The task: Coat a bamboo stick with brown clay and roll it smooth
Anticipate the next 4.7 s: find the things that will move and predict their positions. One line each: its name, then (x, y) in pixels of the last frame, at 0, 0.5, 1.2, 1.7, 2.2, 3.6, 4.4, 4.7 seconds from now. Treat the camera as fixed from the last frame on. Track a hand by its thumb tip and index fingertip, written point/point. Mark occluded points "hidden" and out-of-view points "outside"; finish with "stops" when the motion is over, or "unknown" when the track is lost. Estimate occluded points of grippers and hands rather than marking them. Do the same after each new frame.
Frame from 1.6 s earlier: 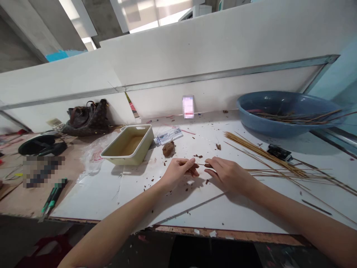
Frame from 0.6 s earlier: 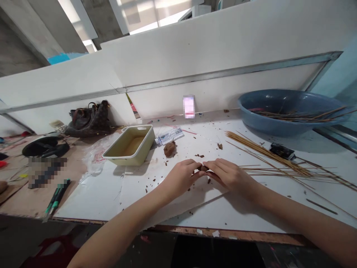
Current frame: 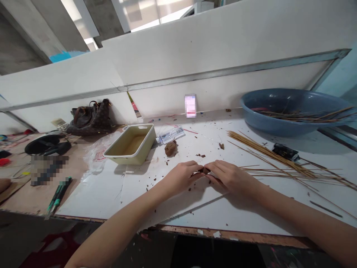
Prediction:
bamboo stick with brown clay: (205, 170) (205, 173) (204, 174) (204, 176) (204, 176) (204, 176) (207, 185) (207, 184)
left hand: (204, 174)/(206, 173) (206, 175)/(208, 178) (207, 178)/(205, 183) (208, 180)/(206, 186) (208, 181)/(206, 188) (205, 179)/(202, 180) (184, 157)/(190, 153) (193, 167)/(196, 168)
right hand: (208, 177)/(203, 173) (211, 179)/(206, 178) (211, 180)/(199, 174) (212, 180)/(199, 176) (214, 181)/(204, 179) (212, 179)/(206, 179) (213, 180)/(209, 185) (214, 179)/(208, 178)

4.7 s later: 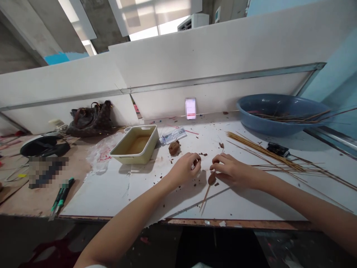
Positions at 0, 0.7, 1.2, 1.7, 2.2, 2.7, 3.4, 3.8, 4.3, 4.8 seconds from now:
bamboo stick with brown clay: (212, 179) (213, 180) (214, 181) (204, 185) (200, 178) (202, 179) (203, 179) (204, 184) (204, 185) (202, 176)
left hand: (199, 163)/(201, 165) (206, 196)/(200, 193) (199, 187)/(197, 190) (179, 182)/(180, 184) (183, 199)/(190, 201) (188, 203)/(194, 205) (189, 207)/(196, 203) (188, 208)/(194, 206) (189, 213)/(195, 211) (188, 213)/(195, 210)
right hand: (218, 175)/(212, 173) (222, 186)/(219, 184) (225, 186)/(223, 188) (204, 185)/(199, 168) (187, 191)/(191, 170) (191, 197)/(193, 175) (189, 194)/(193, 165) (194, 210)/(195, 178) (195, 208)/(196, 176) (186, 196)/(191, 171)

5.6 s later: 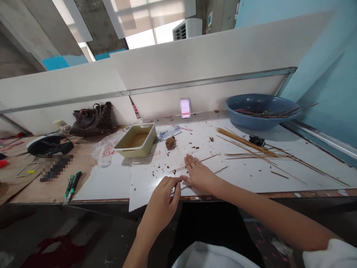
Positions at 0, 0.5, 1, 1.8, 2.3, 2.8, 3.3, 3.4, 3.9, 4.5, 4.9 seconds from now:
left hand: (179, 185)/(185, 184) (181, 185)/(186, 185) (182, 184)/(187, 184) (179, 180)/(185, 180) (189, 169)/(190, 169) (193, 164)/(195, 163) (193, 162)/(197, 163) (192, 162)/(197, 162) (195, 162)/(197, 160) (193, 162)/(195, 164) (195, 162)/(197, 164)
right hand: (179, 177)/(184, 159) (179, 174)/(184, 158) (181, 176)/(185, 160) (187, 176)/(186, 159) (193, 166)/(191, 167) (197, 162)/(192, 162) (198, 164)/(192, 161) (198, 165)/(191, 159) (200, 162)/(193, 160) (199, 165)/(193, 158) (201, 163)/(193, 160)

